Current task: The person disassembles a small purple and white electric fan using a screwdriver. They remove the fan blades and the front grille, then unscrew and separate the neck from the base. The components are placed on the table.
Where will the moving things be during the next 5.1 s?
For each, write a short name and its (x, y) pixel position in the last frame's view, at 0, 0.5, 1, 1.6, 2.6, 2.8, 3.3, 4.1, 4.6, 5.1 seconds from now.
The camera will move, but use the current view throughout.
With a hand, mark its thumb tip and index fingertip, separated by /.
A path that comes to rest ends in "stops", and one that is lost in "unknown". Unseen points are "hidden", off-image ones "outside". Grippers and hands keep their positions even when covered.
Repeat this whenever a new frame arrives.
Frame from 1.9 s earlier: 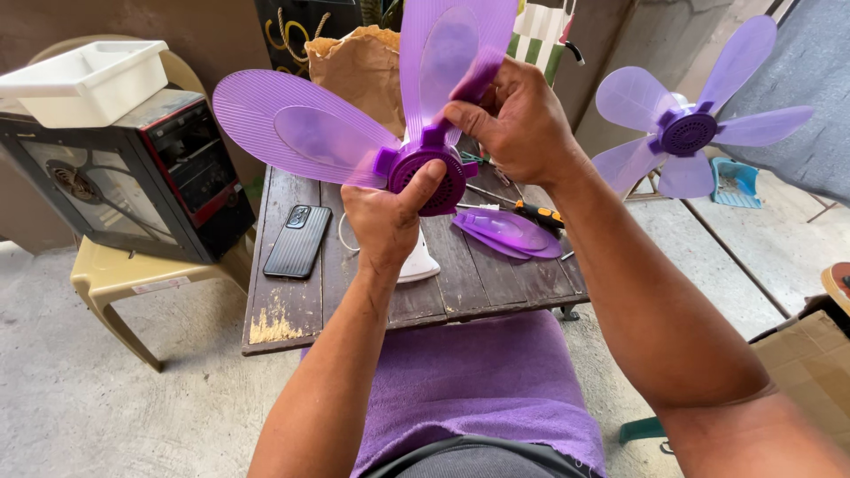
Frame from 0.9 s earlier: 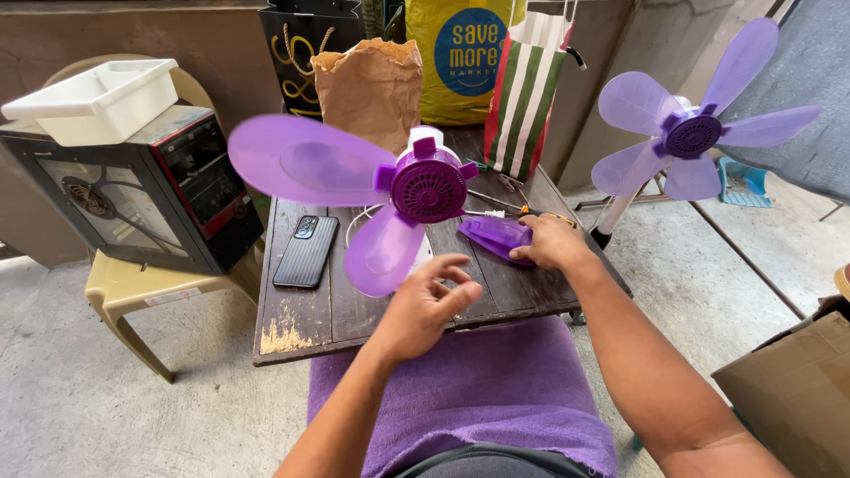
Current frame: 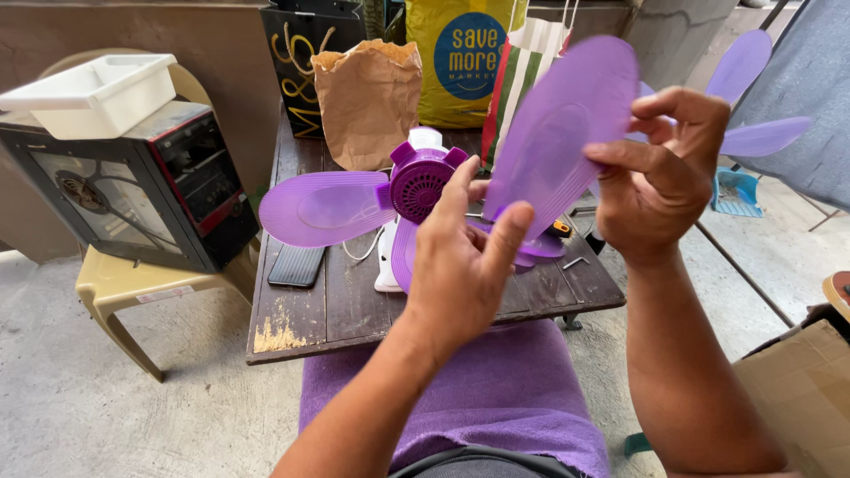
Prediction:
purple and white clip fan body: (418, 197) (418, 197) (419, 197) (419, 194) (423, 193) (413, 189) (388, 186) (388, 186) (388, 186) (403, 186)
translucent purple fan blade: (404, 252) (404, 252) (408, 254) (334, 266) (345, 256) (389, 248) (474, 233) stops
translucent purple fan blade: (325, 208) (325, 208) (316, 207) (303, 151) (309, 158) (310, 172) (361, 245) (361, 245) (361, 245) (334, 250)
translucent purple fan blade: (560, 135) (393, 57) (362, 49) (427, 41) (429, 64) (379, 69) (285, 157) (285, 157) (285, 157) (293, 143)
translucent purple fan blade: (534, 247) (534, 247) (534, 247) (534, 247) (534, 247) (534, 247) (517, 246) (491, 111) (462, 41) (436, 42)
left hand: (527, 218)/(480, 168) (418, 165)/(413, 167) (450, 246)/(372, 201) (466, 205)/(405, 186) (466, 204)/(410, 179) (448, 195)/(416, 188) (452, 231)/(454, 226) (483, 191)/(480, 177) (394, 192)/(374, 201) (462, 207)/(394, 154)
right hand: (582, 149)/(591, 155) (423, 133)/(426, 114) (402, 81)/(415, 71) (447, 65)/(458, 58) (435, 120)/(449, 112) (492, 114)/(483, 99) (517, 250)/(510, 234) (499, 174)/(513, 172) (461, 72)/(461, 72) (444, 78)/(457, 71)

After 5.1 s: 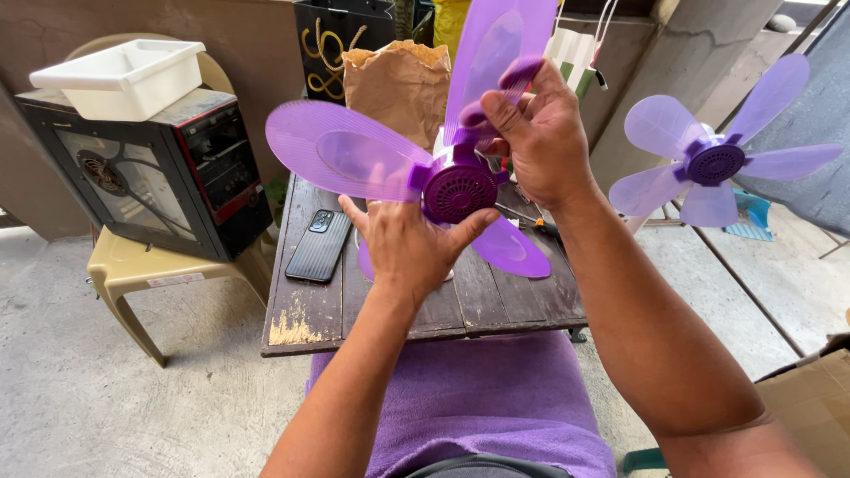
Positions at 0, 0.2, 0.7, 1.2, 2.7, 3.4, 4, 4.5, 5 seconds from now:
purple and white clip fan body: (456, 200) (452, 195) (458, 203) (452, 213) (464, 190) (463, 193) (446, 188) (444, 191) (434, 209)
translucent purple fan blade: (505, 246) (493, 244) (485, 251) (507, 249) (530, 231) (531, 231) (524, 219) (532, 221) (519, 208)
translucent purple fan blade: (367, 256) (358, 249) (355, 247) hidden (444, 250) stops
translucent purple fan blade: (345, 151) (343, 136) (349, 132) (341, 171) (362, 162) (361, 162) (352, 178) (353, 178) (358, 214)
translucent purple fan blade: (497, 60) (495, 61) (505, 72) (441, 83) (437, 64) (437, 68) (388, 71) (384, 70) (341, 104)
translucent purple fan blade: (534, 267) (534, 267) (534, 267) hidden (594, 131) (582, 126) (565, 93) (563, 92) (517, 90)
left hand: (496, 220)/(429, 163) (489, 206)/(440, 183) (489, 208)/(438, 188) (466, 219)/(434, 205) (449, 183)/(456, 186) (452, 186)/(456, 188) (449, 194)/(452, 195) (447, 191)/(446, 193) (398, 232)/(415, 214)
right hand: (490, 92)/(500, 84) (496, 87)/(508, 80) (483, 113)/(499, 105) (520, 137)/(506, 125) (617, 120)/(631, 105) (604, 114)/(616, 89) (536, 110)/(532, 110) (531, 119)/(524, 127) (523, 205)/(528, 203)

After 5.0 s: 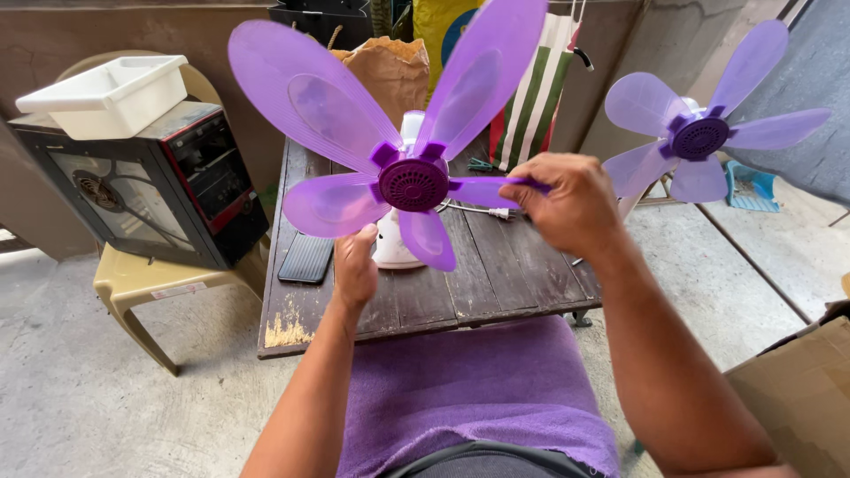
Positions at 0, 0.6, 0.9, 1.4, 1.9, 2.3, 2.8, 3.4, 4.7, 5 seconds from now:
purple and white clip fan body: (409, 197) (429, 180) (420, 155) (421, 161) (415, 167) (417, 166) (433, 150) (428, 157) (445, 154) (445, 158)
translucent purple fan blade: (494, 193) (518, 159) (510, 137) (528, 140) (523, 143) (524, 141) (495, 54) (532, 103) (554, 79) (552, 96)
translucent purple fan blade: (426, 238) (443, 196) (449, 210) (458, 215) (453, 222) (459, 216) (498, 150) (477, 224) (535, 238) (511, 245)
translucent purple fan blade: (335, 204) (359, 208) (347, 197) (349, 203) (345, 206) (347, 204) (446, 228) (385, 231) (424, 227) (407, 226)
translucent purple fan blade: (312, 96) (320, 104) (314, 70) (316, 80) (306, 83) (312, 83) (342, 177) (322, 110) (359, 130) (353, 116)
translucent purple fan blade: (481, 73) (472, 58) (455, 39) (457, 39) (447, 55) (450, 55) (360, 55) (431, 45) (431, 52) (443, 52)
left hand: (375, 221)/(394, 203) (455, 157)/(436, 113) (424, 133)/(423, 112) (435, 180)/(425, 161) (412, 203)/(397, 184) (410, 230)/(400, 200) (447, 163)/(433, 147) (448, 168)/(437, 126) (464, 154)/(458, 128) (460, 155)/(453, 138)
right hand: (497, 189)/(502, 186) (521, 155)/(529, 147) (510, 131)/(524, 119) (603, 102)/(579, 88) (562, 178)/(530, 191) (450, 227)/(458, 198) (481, 156)/(498, 126) (448, 181)/(454, 185) (491, 218)/(502, 204) (484, 223)/(493, 208)

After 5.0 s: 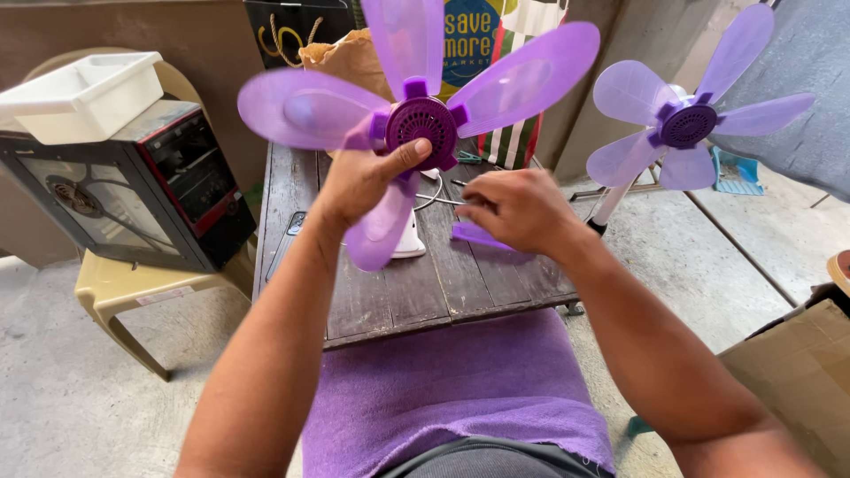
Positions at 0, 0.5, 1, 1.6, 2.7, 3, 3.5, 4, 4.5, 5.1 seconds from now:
purple and white clip fan body: (416, 150) (385, 163) (387, 151) (394, 145) (389, 166) (385, 155) (384, 147) (377, 163) stops
translucent purple fan blade: (525, 80) (492, 47) (500, 100) (508, 83) (488, 163) (432, 219) (446, 226) (491, 246) (477, 235) (489, 237)
translucent purple fan blade: (379, 226) (454, 191) (444, 225) (455, 219) (475, 236) hidden hidden hidden hidden hidden
translucent purple fan blade: (312, 110) (271, 136) (263, 94) (274, 96) (306, 39) outside (397, 10) (390, 20) (449, 33) (493, 116)
translucent purple fan blade: (405, 36) (340, 19) (393, 28) (391, 31) (468, 31) (494, 110) (486, 102) (484, 111) (486, 153) (402, 242)
left hand: (430, 147)/(424, 128) (391, 177)/(354, 164) (416, 139)/(394, 118) (419, 122)/(406, 112) (404, 127)/(403, 112) (394, 137)/(372, 93) (415, 130)/(388, 91) (402, 125)/(382, 94) (419, 139)/(383, 82) (397, 141)/(357, 97)
right hand: (463, 216)/(472, 199) (438, 171)/(447, 158) (412, 183)/(416, 176) (416, 169)/(417, 173) (510, 145)/(510, 138) (410, 194)/(411, 177) (408, 184)/(409, 184) (454, 235)/(468, 227) (447, 225)/(451, 186) (404, 204)/(419, 196)

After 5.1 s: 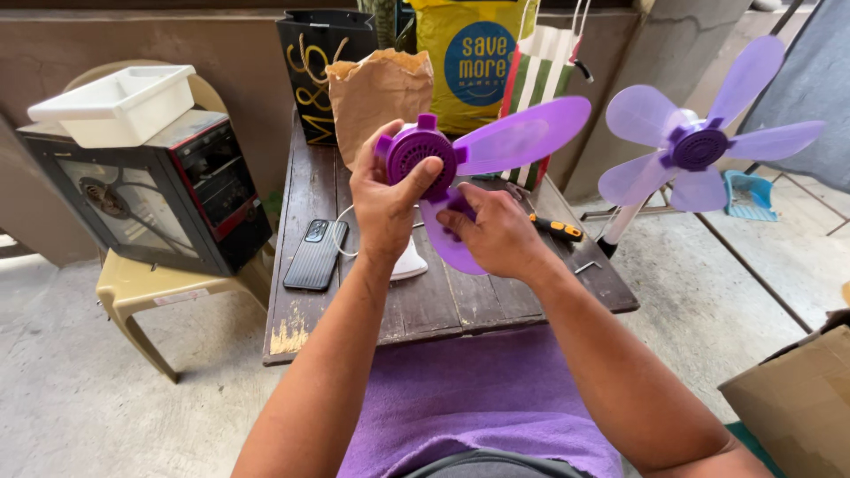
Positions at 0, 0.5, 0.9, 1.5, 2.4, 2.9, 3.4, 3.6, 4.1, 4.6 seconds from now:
purple and white clip fan body: (417, 175) (411, 168) (416, 158) (438, 167) (429, 175) (433, 176) (431, 163) (430, 163) (436, 163) (461, 170)
translucent purple fan blade: (523, 135) (520, 156) (529, 127) (546, 137) (536, 148) (522, 197) (454, 247) (459, 253) (478, 248) (469, 255)
translucent purple fan blade: (454, 236) (422, 255) (439, 235) (474, 249) (526, 247) stops
left hand: (436, 154)/(399, 114) (434, 149)/(407, 121) (428, 138)/(407, 117) (458, 149)/(428, 126) (450, 151)/(423, 123) (459, 160)/(418, 114) (456, 159)/(415, 122) (452, 151)/(423, 116) (448, 141)/(427, 113) (477, 149)/(450, 118)
right hand: (436, 213)/(449, 206) (419, 205)/(420, 208) (427, 196)/(427, 190) (451, 200)/(452, 192) (482, 239)/(494, 229) (588, 134)/(569, 146) (440, 197)/(438, 189) (444, 201)/(443, 197) (446, 207)/(447, 209) (471, 195)/(472, 194)

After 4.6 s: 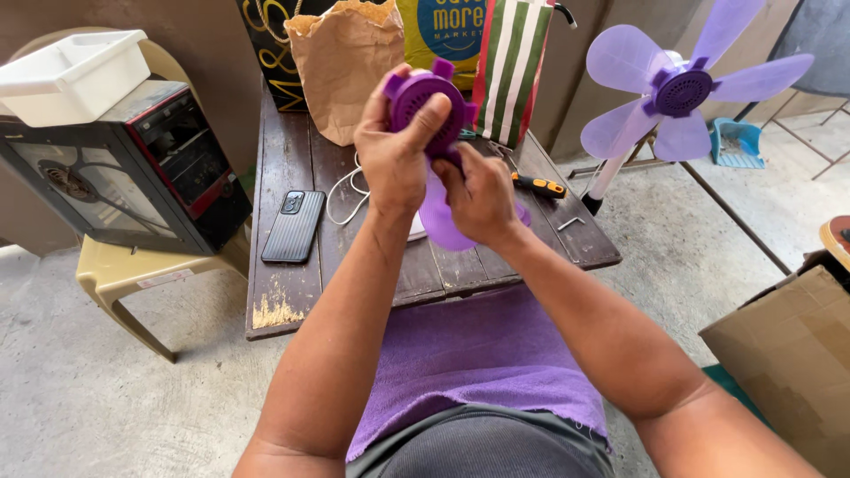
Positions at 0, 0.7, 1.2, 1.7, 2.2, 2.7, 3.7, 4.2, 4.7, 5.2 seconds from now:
purple and white clip fan body: (425, 122) (391, 148) (381, 148) (358, 94) (370, 100) (373, 97) (376, 108) stops
translucent purple fan blade: (445, 215) (486, 210) stops
orange and black screwdriver: (525, 182) (515, 163) (513, 157) (526, 131) (485, 141) (496, 131) (482, 98) (492, 94) (491, 101) (481, 90)
left hand: (439, 97)/(409, 64) (340, 120)/(358, 79) (410, 169)/(394, 151) (333, 81)/(345, 66) (374, 99)/(351, 73) (393, 102)/(393, 87) (381, 117)/(389, 90) stops
right hand: (437, 150)/(439, 148) (472, 180)/(481, 158) (521, 179)/(527, 161) (545, 164)/(552, 149) (508, 181)/(514, 160) (520, 170)/(529, 153) (506, 144)/(517, 126) (532, 112)/(536, 110) (534, 109)/(535, 114) (516, 126)/(528, 112)

